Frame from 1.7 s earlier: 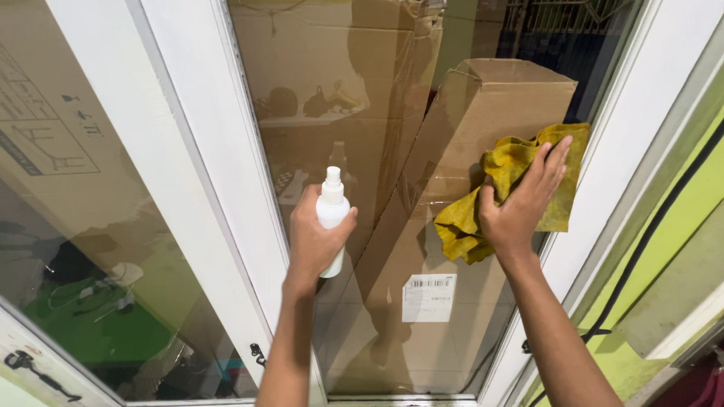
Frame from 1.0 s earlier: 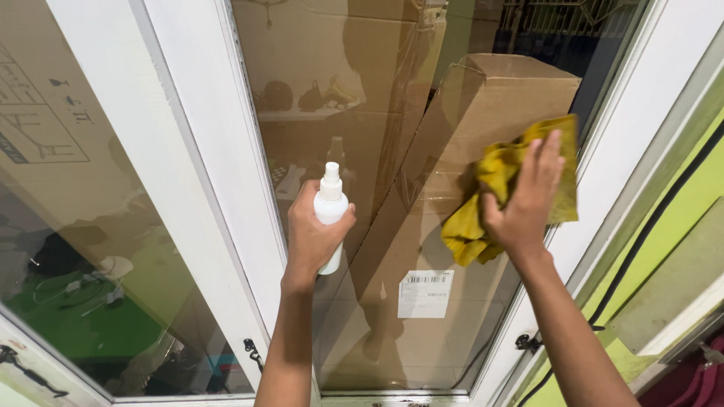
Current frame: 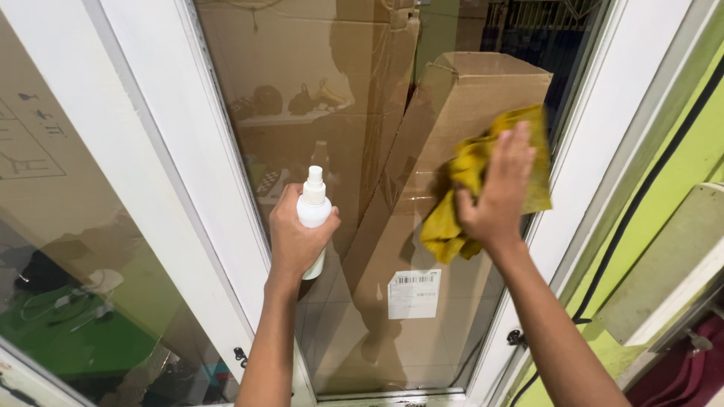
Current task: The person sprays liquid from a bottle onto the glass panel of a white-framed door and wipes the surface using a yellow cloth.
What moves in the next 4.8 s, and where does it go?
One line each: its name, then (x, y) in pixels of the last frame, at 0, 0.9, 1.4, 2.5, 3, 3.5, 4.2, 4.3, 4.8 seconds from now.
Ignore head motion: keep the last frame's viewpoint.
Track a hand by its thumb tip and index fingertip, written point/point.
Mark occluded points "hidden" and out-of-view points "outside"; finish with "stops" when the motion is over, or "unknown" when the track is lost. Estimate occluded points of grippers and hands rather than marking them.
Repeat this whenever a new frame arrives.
yellow cloth: (490, 181) (500, 172) (480, 177) (499, 189) (517, 135) (438, 141) (497, 134) (486, 134) (455, 163)
right hand: (463, 179)/(511, 129) (475, 165)/(537, 121) (451, 181)/(491, 125) (474, 189)/(522, 140) (489, 127)/(555, 73) (401, 162)/(430, 88) (468, 121)/(538, 71) (455, 126)/(524, 73) (419, 169)/(459, 108)

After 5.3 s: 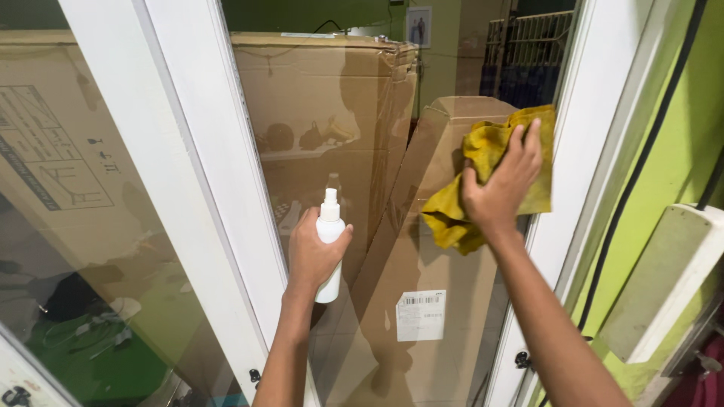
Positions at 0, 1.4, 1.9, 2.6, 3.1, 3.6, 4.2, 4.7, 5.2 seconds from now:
yellow cloth: (496, 175) (449, 198) (497, 183) (428, 210) (503, 180) (495, 202) (493, 201) (501, 190) (449, 169)
right hand: (470, 166)/(525, 123) (419, 203)/(458, 152) (475, 185)/(515, 137) (401, 223)/(415, 167) (476, 176)/(522, 129) (466, 201)/(507, 157) (464, 200)/(509, 156) (471, 191)/(513, 145) (422, 171)/(462, 125)

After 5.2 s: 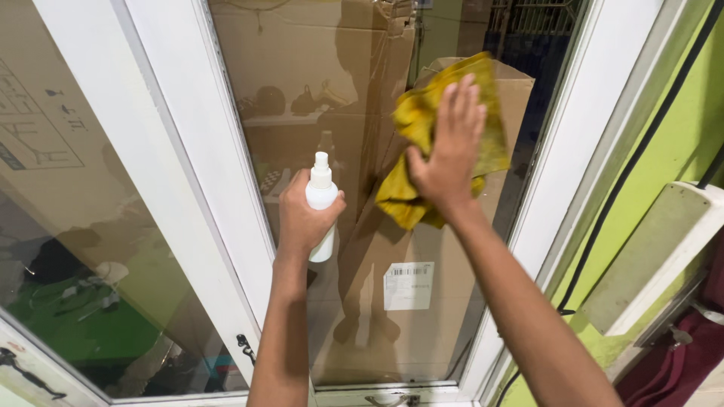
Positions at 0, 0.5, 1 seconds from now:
yellow cloth: (443, 138) (461, 131) (498, 169)
right hand: (415, 139)/(459, 90) (429, 140)/(459, 76) (471, 172)/(521, 121)

